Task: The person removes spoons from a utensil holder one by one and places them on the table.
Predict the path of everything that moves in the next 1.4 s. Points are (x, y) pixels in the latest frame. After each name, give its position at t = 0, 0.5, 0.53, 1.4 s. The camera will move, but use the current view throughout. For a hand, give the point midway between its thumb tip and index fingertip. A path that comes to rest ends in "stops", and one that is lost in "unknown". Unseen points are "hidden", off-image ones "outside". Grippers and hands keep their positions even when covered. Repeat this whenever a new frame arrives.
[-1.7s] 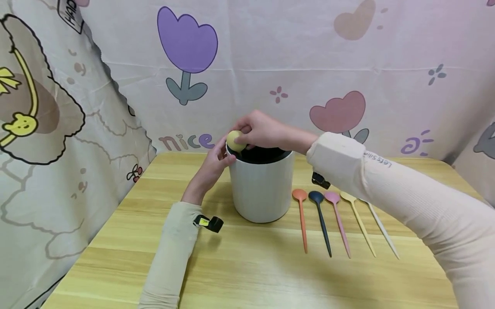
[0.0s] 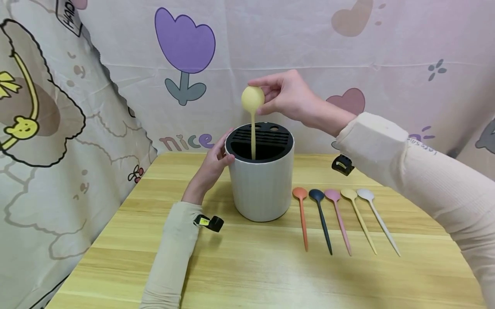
pale yellow plastic spoon: (253, 127) (266, 118) (267, 117) (296, 88)
right hand: (248, 97) (260, 84) (261, 82) (295, 54)

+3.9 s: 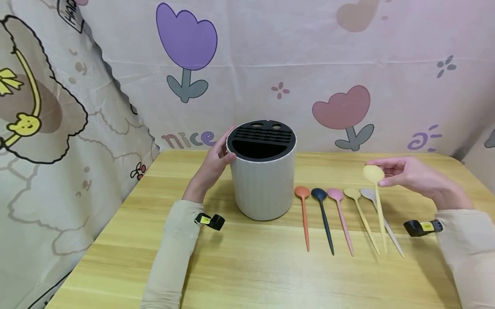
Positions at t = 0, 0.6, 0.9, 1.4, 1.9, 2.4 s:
pale yellow plastic spoon: (378, 201) (401, 212) (401, 214) stops
right hand: (370, 176) (386, 186) (388, 191) (384, 195) stops

